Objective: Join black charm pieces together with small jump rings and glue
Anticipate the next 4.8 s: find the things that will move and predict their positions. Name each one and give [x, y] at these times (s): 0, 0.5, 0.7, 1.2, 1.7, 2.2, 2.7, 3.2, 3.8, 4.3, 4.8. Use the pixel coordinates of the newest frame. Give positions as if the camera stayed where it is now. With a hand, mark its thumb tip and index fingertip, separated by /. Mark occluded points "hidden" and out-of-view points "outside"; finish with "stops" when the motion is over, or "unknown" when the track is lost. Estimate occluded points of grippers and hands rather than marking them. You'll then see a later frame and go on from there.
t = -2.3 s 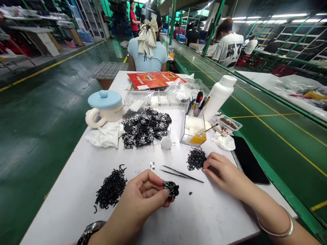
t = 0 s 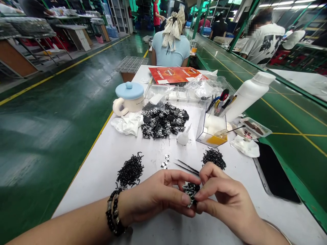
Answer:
black and silver charm: [191, 193] [191, 193] [191, 191] [192, 191] [191, 189] [189, 187] [195, 200] [197, 197] [194, 200] [191, 193] [191, 188]
left hand: [193, 205]/[199, 185] [196, 206]/[199, 186] [195, 201]/[200, 185] [197, 197]/[201, 186] [194, 193]/[198, 183] [193, 189]/[198, 181] [196, 206]/[205, 197] [184, 213]/[200, 186] [181, 201]/[201, 199] [184, 197]/[195, 191] [198, 198]/[192, 189]
right hand: [196, 204]/[198, 201] [200, 200]/[198, 201] [200, 197]/[197, 197] [206, 192]/[202, 188] [209, 193]/[200, 191] [206, 196]/[199, 185] [202, 207]/[194, 186] [200, 202]/[195, 185] [198, 198]/[192, 189] [198, 194]/[192, 188] [194, 189]/[198, 195]

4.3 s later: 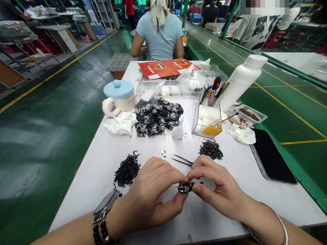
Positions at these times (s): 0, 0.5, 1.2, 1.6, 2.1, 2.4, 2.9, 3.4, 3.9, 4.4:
black and silver charm: [185, 187] [186, 182] [184, 179] [183, 178] [184, 182] [184, 182] [184, 187] [182, 180] stops
small white glue bottle: [178, 132] [178, 132] [178, 132] [178, 132] [178, 132] [178, 132] [190, 133] [208, 151] [203, 154] [202, 155]
left hand: [179, 192]/[189, 184] [193, 191]/[187, 182] [183, 183]/[182, 176] [185, 180]/[183, 172] [185, 188]/[184, 182] [184, 185]/[182, 179] [183, 188]/[183, 182] [181, 182]/[182, 179] stops
right hand: [192, 187]/[187, 182] [189, 182]/[194, 187] [183, 190]/[181, 170] [183, 189]/[179, 172] [190, 173]/[186, 163] [181, 148]/[189, 127] [185, 138]/[197, 138] [204, 149]/[210, 153] [202, 155]/[208, 158] [200, 156]/[208, 158]

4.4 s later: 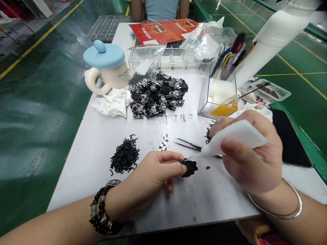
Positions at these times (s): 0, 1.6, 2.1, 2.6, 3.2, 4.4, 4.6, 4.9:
small white glue bottle: [234, 138] [183, 114] stops
thin black applicator stick: [250, 93] [250, 93] [244, 93] [241, 127] [218, 142] [246, 92] [322, 77] [225, 141]
left hand: [188, 170]/[188, 165] [187, 169]/[186, 162] [184, 165]/[184, 158] [185, 166]/[185, 160] [186, 167]/[186, 162] stops
right hand: [222, 140]/[229, 143] [186, 122]/[192, 112] [256, 87]/[264, 77] [251, 118]/[279, 95] [224, 131]/[237, 113] [265, 88]/[275, 75] [322, 73]/outside [237, 130]/[272, 110]

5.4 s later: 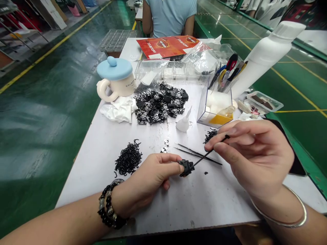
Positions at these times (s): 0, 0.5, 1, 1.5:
thin black applicator stick: [209, 152] [210, 147] [213, 149] [214, 147]
right hand: [216, 146]/[234, 137] [220, 139]/[240, 130] [220, 142]/[242, 134] [223, 141]/[245, 133]

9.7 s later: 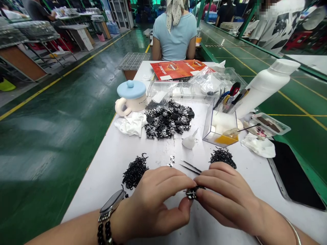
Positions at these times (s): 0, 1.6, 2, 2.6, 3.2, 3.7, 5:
small white glue bottle: [189, 142] [189, 142] [189, 142] [189, 142] [232, 142] [268, 188] [259, 187]
black and silver charm: hidden hidden hidden [160, 139] [185, 178] [191, 185] [191, 185]
left hand: [185, 197]/[196, 187] [188, 188]/[188, 188] [152, 138]/[154, 127] [156, 144]/[164, 140] [190, 189]/[191, 174] [195, 198]/[191, 179] [195, 198]/[191, 179]

